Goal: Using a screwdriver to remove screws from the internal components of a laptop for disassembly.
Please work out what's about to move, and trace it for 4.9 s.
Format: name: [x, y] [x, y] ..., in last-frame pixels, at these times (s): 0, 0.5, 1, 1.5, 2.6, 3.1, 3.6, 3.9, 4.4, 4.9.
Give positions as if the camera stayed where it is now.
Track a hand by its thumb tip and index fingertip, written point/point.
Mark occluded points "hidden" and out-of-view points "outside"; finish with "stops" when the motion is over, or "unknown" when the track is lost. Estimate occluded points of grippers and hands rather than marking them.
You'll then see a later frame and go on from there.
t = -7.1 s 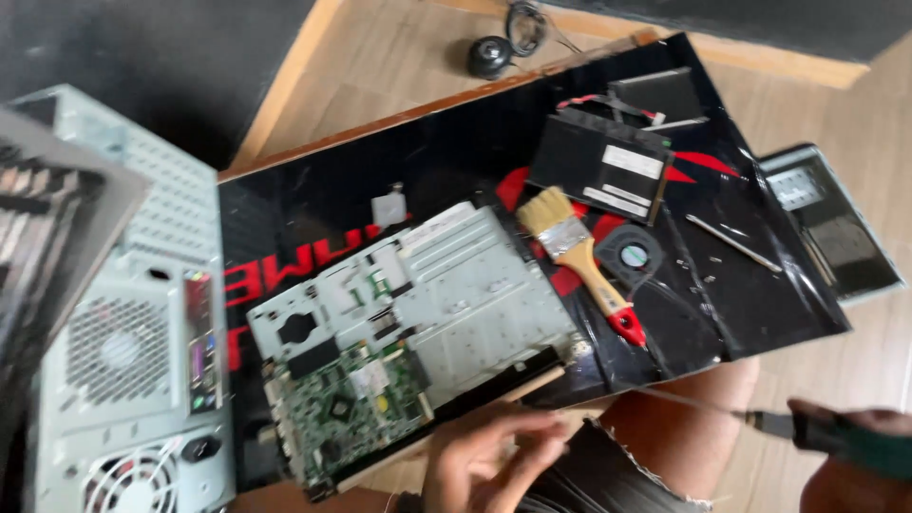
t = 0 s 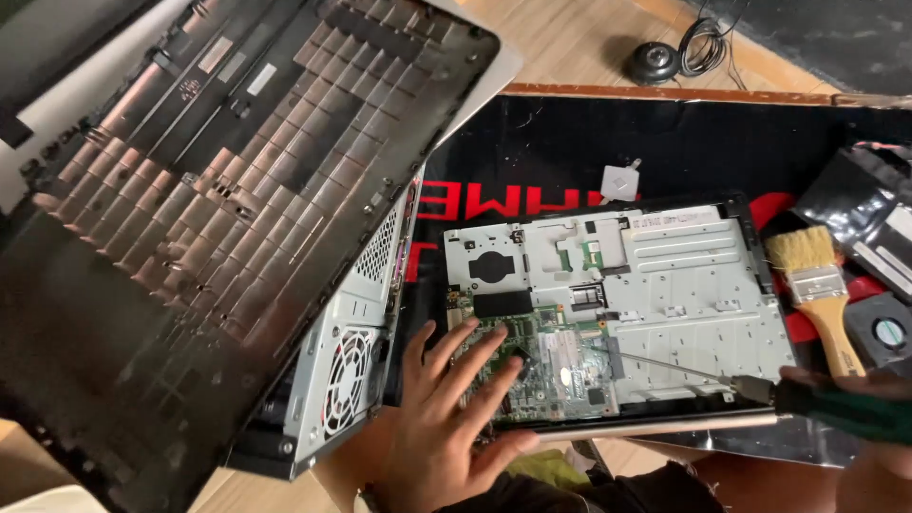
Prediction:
green-handled screwdriver: [787, 396] [715, 342] [696, 338] [682, 338] [617, 279] [602, 273] [612, 273] [600, 268] [587, 276] [606, 274]
left hand: [535, 434]/[518, 358] [526, 393]/[539, 333] [545, 386]/[547, 330] [554, 405]/[547, 327] [514, 441]/[499, 357] [512, 429]/[489, 361] [513, 425]/[461, 352] [510, 429]/[466, 358] [513, 438]/[467, 354] [516, 435]/[465, 354]
right hand: [826, 377]/[781, 374] [792, 377]/[773, 329] [766, 364]/[745, 316] [740, 388]/[717, 322] [647, 301]/[671, 216] [652, 300]/[651, 214] [644, 283]/[647, 229] [632, 275]/[633, 181] [621, 291]/[618, 209] [596, 288]/[620, 209]

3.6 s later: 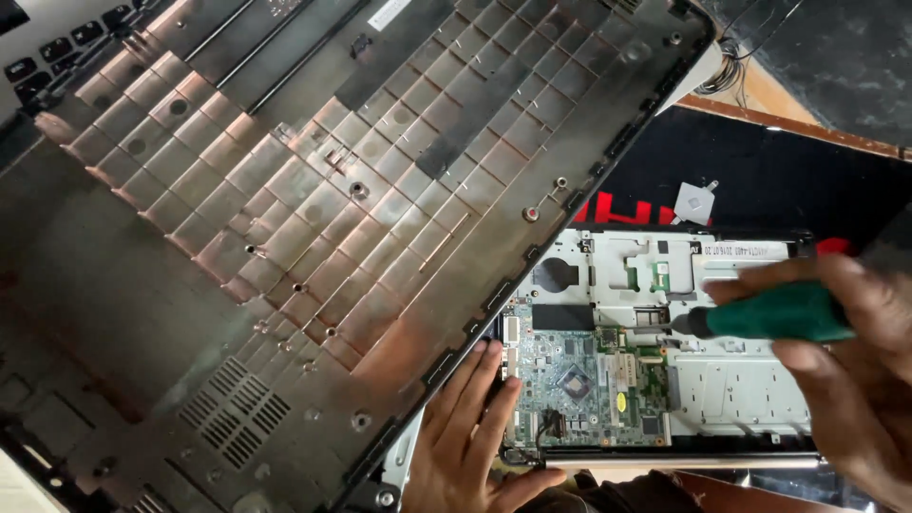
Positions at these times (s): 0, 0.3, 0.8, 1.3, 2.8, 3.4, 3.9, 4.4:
green-handled screwdriver: [724, 319] [731, 316] [724, 325] [753, 328] [753, 318] outside outside outside
left hand: [570, 471]/[518, 381] [564, 474]/[516, 386] [565, 484]/[519, 382] [568, 481]/[522, 383] [563, 480]/[521, 385] outside/[659, 482] outside outside
right hand: [767, 338]/[778, 278] [764, 329]/[811, 227] [760, 348]/[793, 257] [728, 339]/[798, 258] [717, 321]/[832, 255] outside outside outside

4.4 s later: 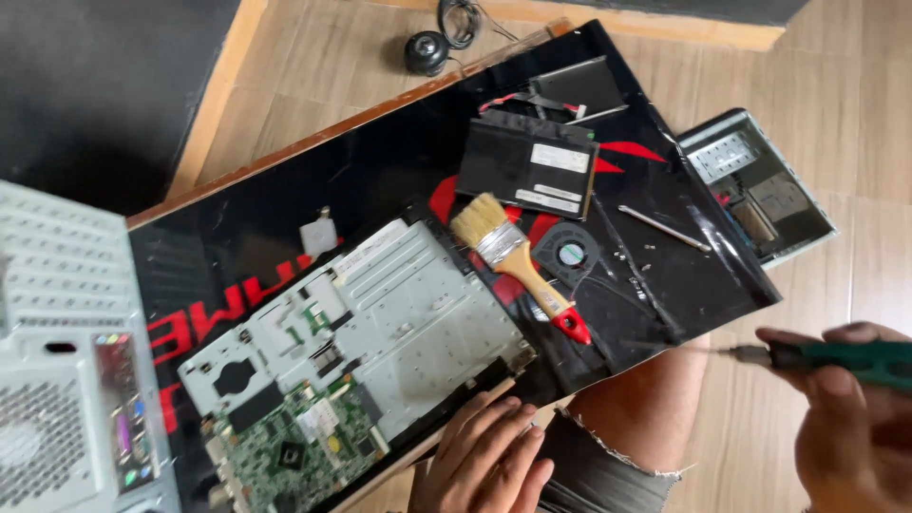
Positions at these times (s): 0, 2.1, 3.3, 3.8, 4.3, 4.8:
green-handled screwdriver: [784, 356] hidden hidden hidden [576, 357] [306, 453]
left hand: [552, 465]/[541, 434] outside outside outside outside outside

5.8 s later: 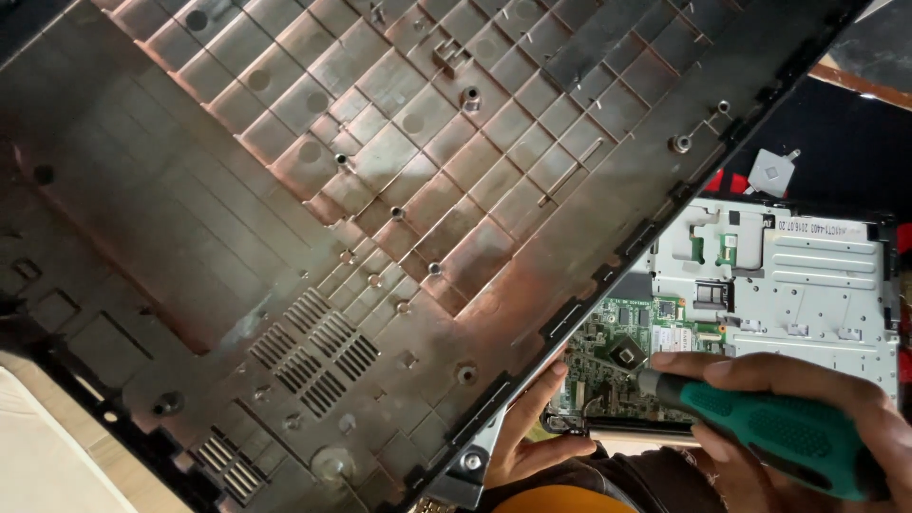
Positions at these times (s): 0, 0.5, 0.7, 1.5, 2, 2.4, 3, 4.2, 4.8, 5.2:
green-handled screwdriver: [690, 393] [689, 407] [686, 407] [699, 409] [713, 409] [713, 410] [700, 413] [691, 414] stops
left hand: [596, 454]/[562, 369] [593, 456]/[562, 366] [596, 457]/[564, 364] [593, 443]/[579, 379] [598, 446]/[577, 371] [598, 448]/[578, 370] [595, 445]/[578, 373] [588, 438]/[576, 368] stops
right hand: [710, 424]/[739, 373] [717, 461]/[712, 400] [806, 407]/[709, 401] [709, 451]/[756, 391] [728, 436]/[782, 389] [731, 451]/[764, 402] [712, 448]/[799, 390] [702, 451]/[856, 417] [794, 427]/[743, 399] [700, 445]/[850, 427]

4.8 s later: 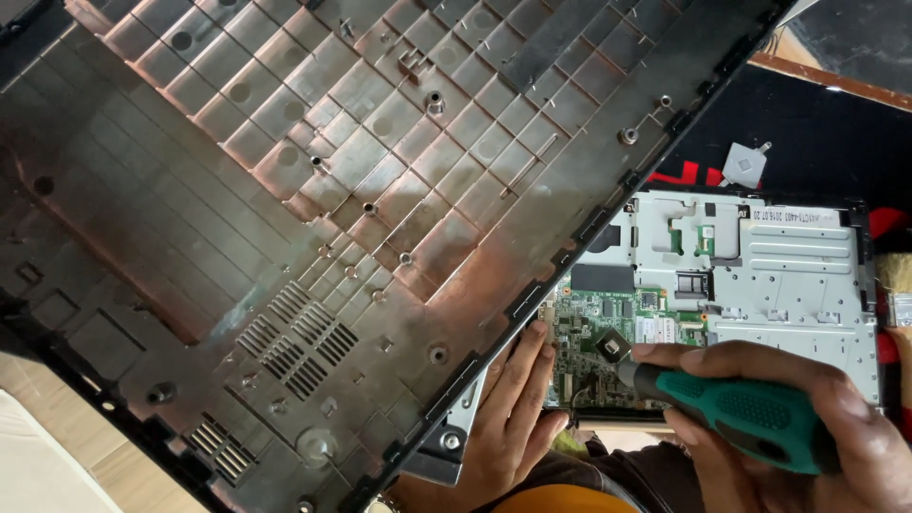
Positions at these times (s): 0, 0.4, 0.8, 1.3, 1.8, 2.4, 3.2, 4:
green-handled screwdriver: [663, 382] [657, 382] [637, 382] [626, 372] [639, 378] [642, 356] [643, 364] [643, 371]
right hand: [758, 393]/[712, 370] [672, 415]/[789, 377] [661, 434]/[702, 386] [656, 444]/[678, 354] [649, 440]/[684, 349] [641, 405]/[690, 328] [646, 416]/[689, 321] [641, 434]/[682, 352]

